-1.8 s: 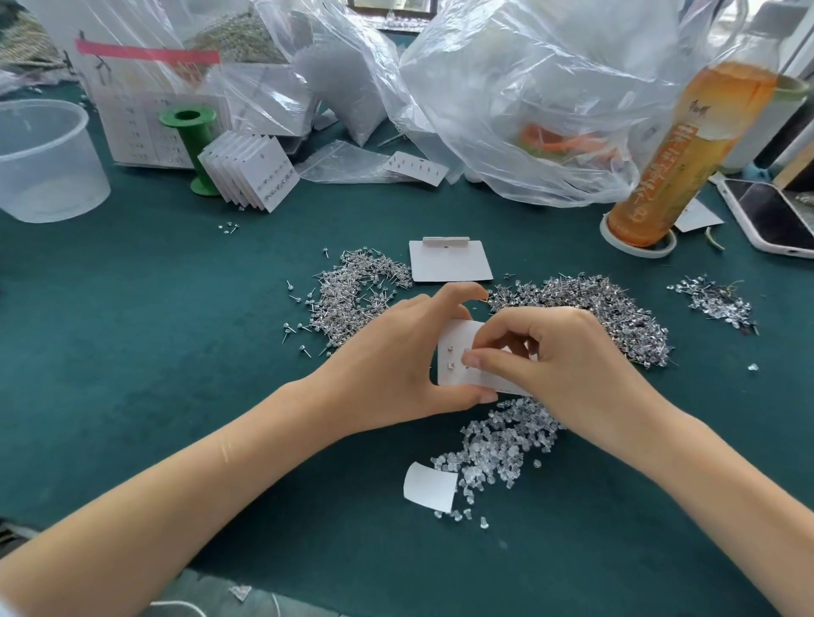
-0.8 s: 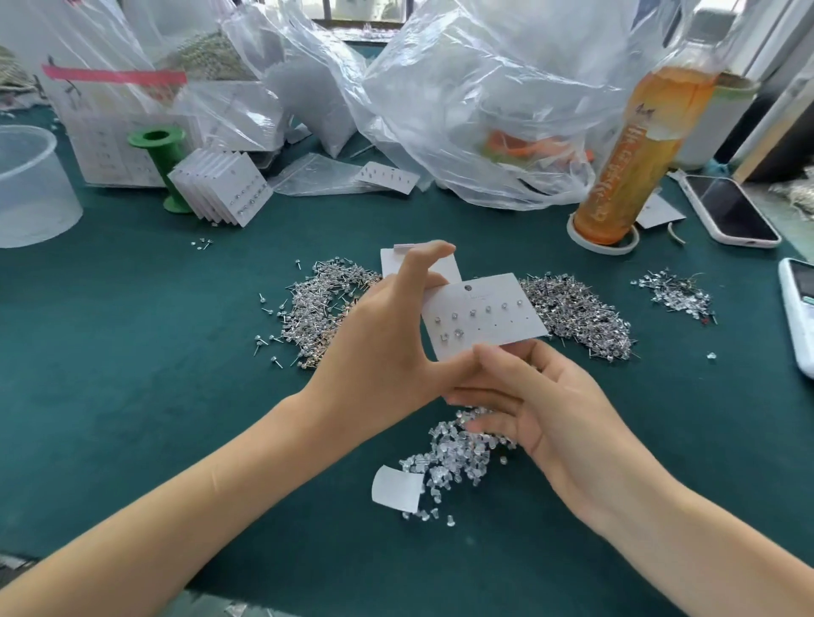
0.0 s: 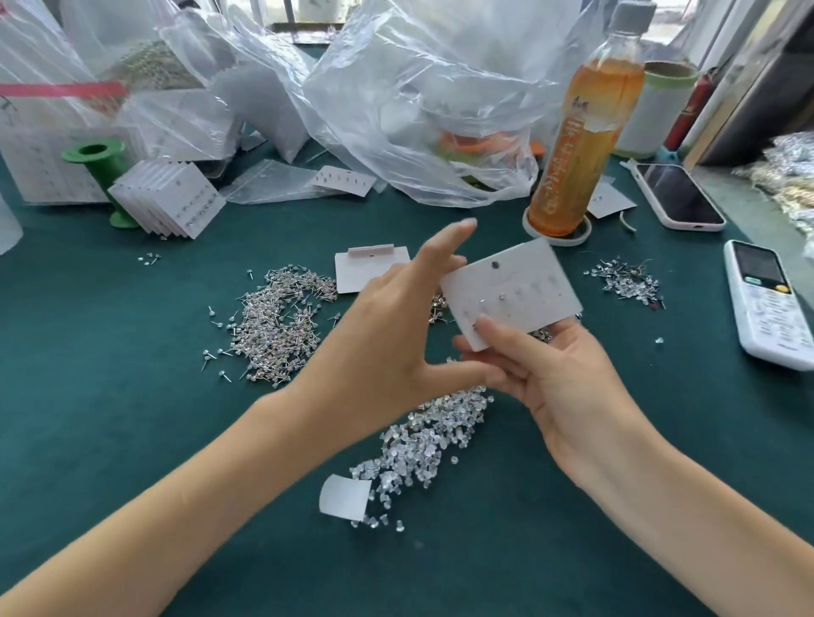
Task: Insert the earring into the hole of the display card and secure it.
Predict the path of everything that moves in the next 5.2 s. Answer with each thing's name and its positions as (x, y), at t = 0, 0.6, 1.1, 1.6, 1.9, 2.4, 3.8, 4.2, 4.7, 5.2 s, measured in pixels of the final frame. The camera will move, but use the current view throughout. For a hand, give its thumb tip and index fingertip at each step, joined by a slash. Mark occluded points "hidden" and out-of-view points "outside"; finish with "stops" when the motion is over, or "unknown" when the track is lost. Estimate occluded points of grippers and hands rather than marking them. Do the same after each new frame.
white earring display card: (511, 295) (532, 310) (535, 311) (463, 446) (457, 454) (452, 457) (451, 465) (456, 446) (551, 314) (555, 295)
clear plastic earring back: hidden hidden (450, 359) (460, 373) (459, 382) (456, 387) (461, 404) (466, 389) hidden hidden
left hand: (508, 378)/(479, 227) (435, 352)/(447, 349) (445, 355)/(451, 355) (464, 368)/(462, 371) (463, 379)/(463, 386) (460, 385)/(460, 391) (463, 405)/(467, 406) (470, 387)/(470, 387) (455, 337)/(457, 340) (460, 359)/(456, 362)
right hand: (484, 330)/(483, 292) (493, 334)/(499, 315) (494, 339)/(500, 318) (483, 380)/(471, 397) (481, 387)/(462, 406) (480, 389)/(460, 409) (478, 400)/(455, 417) (491, 383)/(466, 406) (519, 333)/(526, 318) (519, 326)/(531, 303)

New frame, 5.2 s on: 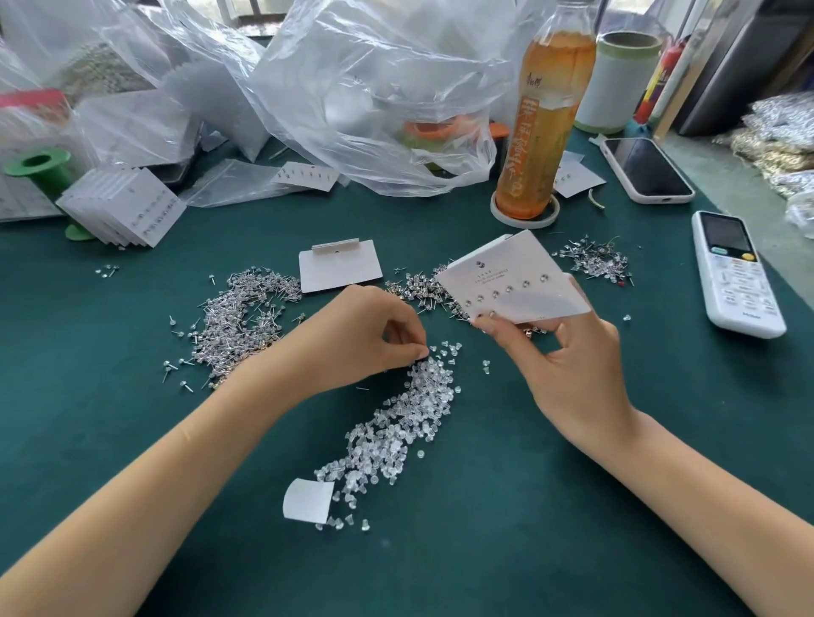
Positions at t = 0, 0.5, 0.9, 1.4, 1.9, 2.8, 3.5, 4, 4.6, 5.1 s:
white earring display card: (514, 280) (447, 374) (436, 407) (437, 409) (439, 413) (442, 414) (446, 316) (387, 295) (359, 327) (360, 329)
clear plastic earring back: (426, 352) (411, 306) (442, 362) (444, 368) (445, 370) (452, 377) hidden hidden hidden hidden
left hand: (427, 351)/(423, 354) (413, 309)/(410, 317) (445, 356)/(443, 364) (446, 365)/(444, 370) (448, 366)/(450, 367) (450, 375)/(454, 376) (405, 297)/(423, 281) (401, 335)/(388, 250) (370, 356)/(357, 277) (373, 361)/(362, 275)
right hand: (480, 314)/(492, 290) (477, 353)/(472, 366) (467, 360)/(472, 390) (463, 363)/(471, 389) (465, 370)/(470, 386) (475, 361)/(476, 386) (464, 309)/(466, 323) (469, 284)/(472, 294) (446, 319)/(445, 303) (437, 309)/(436, 304)

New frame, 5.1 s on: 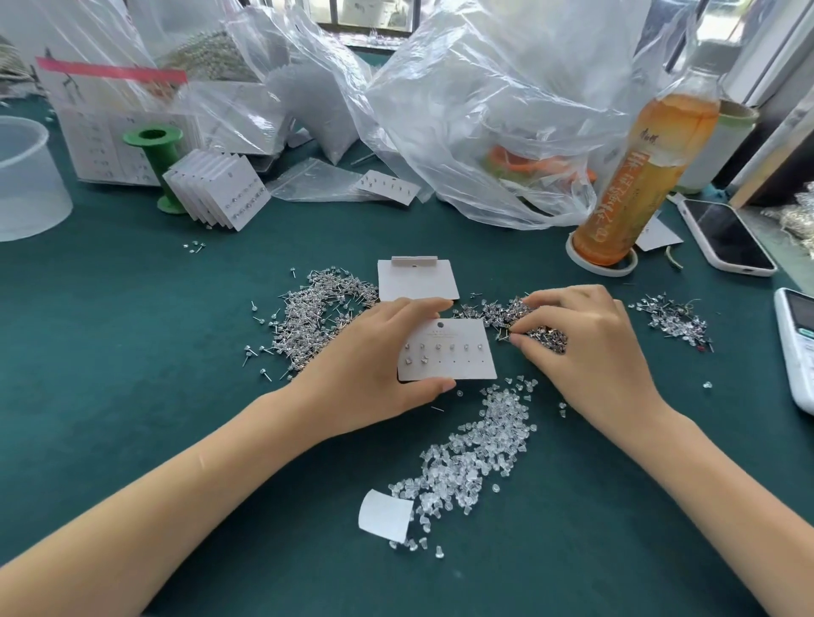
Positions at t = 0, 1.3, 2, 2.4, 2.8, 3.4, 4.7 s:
white earring display card: (445, 350) (455, 353) (456, 355) (459, 357) (462, 358) (467, 363) (472, 353)
silver stud earring: (510, 332) (450, 361) (452, 365) (454, 367) (460, 368) (463, 373) (465, 366)
silver stud earring: hidden hidden (511, 320) (482, 351) (479, 354) (478, 359) (483, 365)
left hand: (455, 384)/(454, 297) (463, 389)/(457, 292) (462, 392)/(459, 296) (464, 395)/(462, 299) (470, 395)/(469, 298) (474, 400)/(472, 303) (480, 395)/(475, 287)
right hand: (515, 342)/(515, 337) (528, 336)/(521, 328) (512, 325)/(512, 323) (481, 354)/(480, 343) (482, 360)/(481, 354) (481, 360)/(483, 360) (498, 341)/(497, 316)

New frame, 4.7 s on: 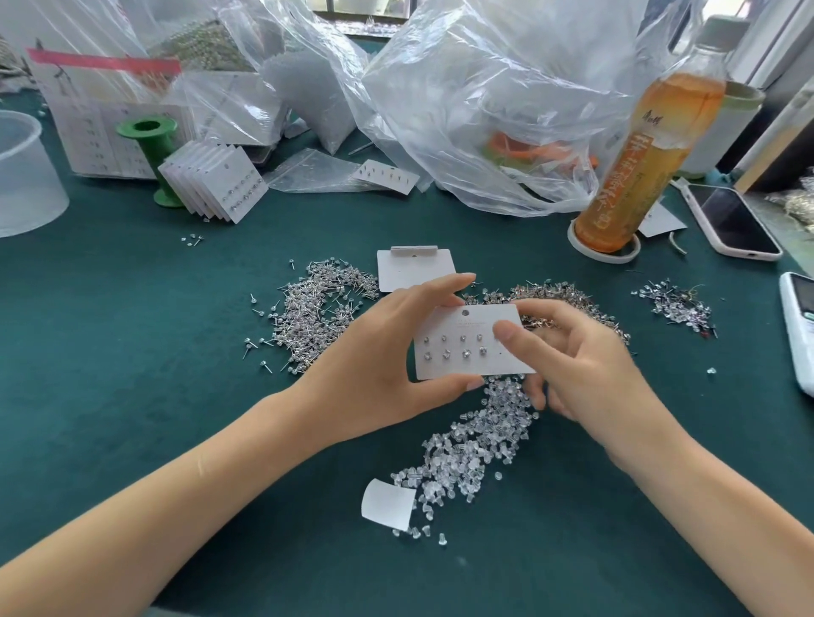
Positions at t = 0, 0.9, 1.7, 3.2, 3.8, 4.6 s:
white earring display card: (472, 341) (474, 348) (583, 314) (599, 322) (511, 410) (511, 412)
clear plastic earring back: hidden hidden (465, 378) (501, 310) (525, 372) (522, 376)
left hand: (481, 382)/(474, 274) (481, 387)/(478, 287) (463, 371)/(472, 369) (502, 316)/(504, 317) (528, 370)/(527, 375) (523, 372)/(519, 377)
right hand: (498, 327)/(497, 304) (465, 361)/(470, 327) (578, 337)/(586, 296) (582, 335)/(620, 315) (536, 381)/(534, 396) (540, 385)/(534, 398)

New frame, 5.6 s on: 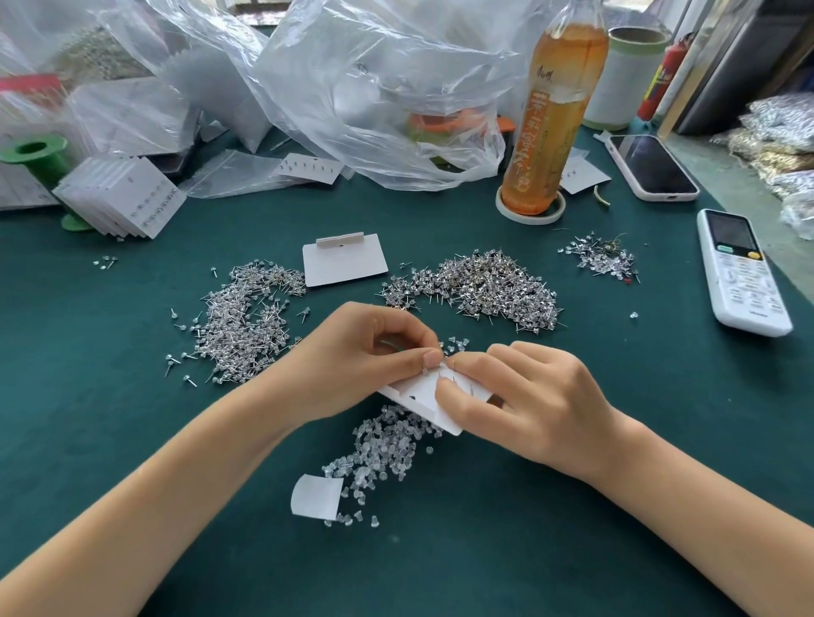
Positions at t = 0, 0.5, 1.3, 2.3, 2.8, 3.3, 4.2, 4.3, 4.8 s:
white earring display card: (432, 392) (435, 383) (435, 392) (560, 252) (503, 290) (416, 395) (418, 404) stops
clear plastic earring back: hidden hidden hidden (495, 368) (415, 306) (440, 355) (439, 374) stops
left hand: (441, 358)/(442, 366) (447, 347)/(448, 356) (444, 362)/(441, 373) (498, 360)/(498, 359) (416, 313)/(420, 305) (438, 352)/(444, 358) (438, 368)/(442, 380) (439, 369)/(441, 383) (430, 373)/(442, 379)
right hand: (464, 362)/(445, 374) (463, 349)/(454, 364) (460, 354)/(451, 367) (534, 258)/(580, 240) (493, 303)/(527, 277) (444, 374)/(434, 381) (446, 376)/(434, 383) (446, 376)/(432, 383) (447, 375)/(426, 382)

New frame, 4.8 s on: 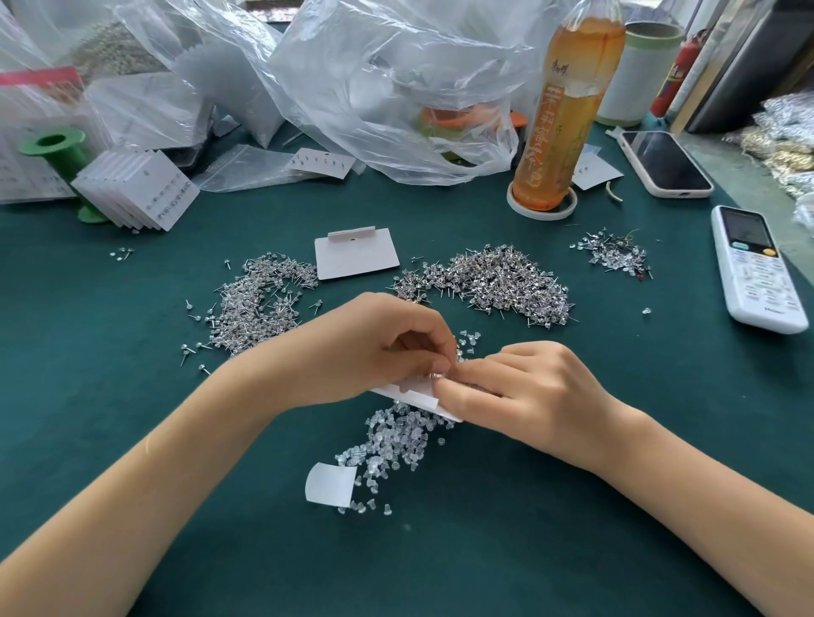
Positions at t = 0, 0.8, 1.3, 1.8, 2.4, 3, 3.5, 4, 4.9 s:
white earring display card: (427, 393) (425, 398) (427, 395) (429, 400) (426, 403) (465, 304) (420, 301) (422, 317) (434, 318)
silver stud earring: hidden hidden hidden hidden hidden hidden (412, 317) (415, 330) (427, 331)
silver stud earring: hidden hidden hidden hidden hidden hidden (429, 316) (432, 330) (445, 330)
silver stud earring: hidden hidden hidden hidden hidden hidden (494, 304) (490, 298) (459, 328)
left hand: (444, 365)/(456, 371) (446, 369)/(454, 375) (447, 368)/(454, 368) (450, 371)/(453, 378) (445, 376)/(455, 379) (479, 343)/(463, 246) (433, 338)/(413, 266) (436, 356)/(418, 284) (450, 359)/(433, 282)
right hand: (459, 367)/(440, 373) (455, 371)/(440, 378) (458, 368)/(445, 376) (458, 370)/(446, 379) (459, 368)/(446, 378) (459, 322)/(467, 278) (494, 308)/(495, 303) (494, 300)/(498, 295) (465, 334)/(464, 324)

